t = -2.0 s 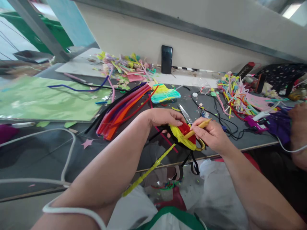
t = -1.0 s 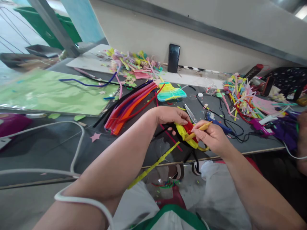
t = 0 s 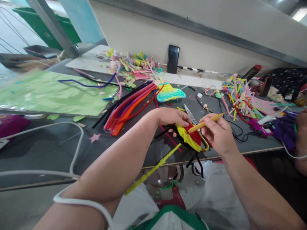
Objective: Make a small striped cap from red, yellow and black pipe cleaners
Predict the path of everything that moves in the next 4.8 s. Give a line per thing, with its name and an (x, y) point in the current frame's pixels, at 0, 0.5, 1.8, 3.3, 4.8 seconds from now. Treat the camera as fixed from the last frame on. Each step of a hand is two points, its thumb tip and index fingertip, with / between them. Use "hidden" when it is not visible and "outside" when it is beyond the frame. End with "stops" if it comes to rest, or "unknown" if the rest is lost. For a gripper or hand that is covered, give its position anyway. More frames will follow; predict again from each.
red, yellow and black pipe cleaner cap: (190, 136) (192, 136) (199, 115) (196, 118) (194, 118)
wooden stick tool: (205, 123) (200, 124) (203, 106) stops
left hand: (191, 128)/(193, 129) (191, 127)/(194, 129) (198, 110)/(197, 110) (194, 121)/(199, 115) (191, 125)/(198, 118)
right hand: (204, 118)/(202, 122) (200, 117)/(200, 122) (201, 122)/(199, 116) (197, 121)/(196, 119) (197, 123)/(196, 121)

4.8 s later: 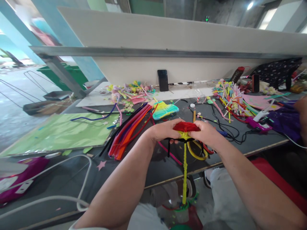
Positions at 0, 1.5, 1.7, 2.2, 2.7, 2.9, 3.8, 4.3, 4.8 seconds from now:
left hand: (183, 137)/(190, 129) (184, 134)/(190, 127) (185, 136)/(190, 127) (184, 137)/(190, 126) (184, 137)/(189, 126) (184, 138)/(189, 127) (183, 137)/(189, 125) (182, 139)/(189, 125) (181, 138)/(189, 121)

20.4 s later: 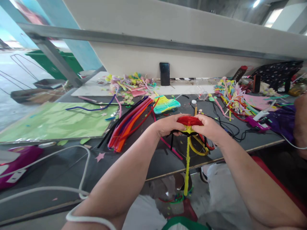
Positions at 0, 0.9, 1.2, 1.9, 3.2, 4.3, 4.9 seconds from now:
red, yellow and black pipe cleaner cap: (189, 123) (190, 124) (189, 124) (180, 99) (206, 81) (208, 87) (217, 101)
left hand: (188, 130)/(193, 116) (187, 130)/(194, 118) (188, 132)/(194, 118) (179, 108)/(179, 101) (187, 111)/(195, 112) (197, 122)/(194, 122) (198, 123)/(200, 118)
right hand: (193, 128)/(189, 122) (193, 128)/(189, 123) (191, 129)/(188, 123) (192, 124)/(194, 112) (204, 110)/(206, 102) (241, 99)/(230, 95) (223, 112)/(222, 112)

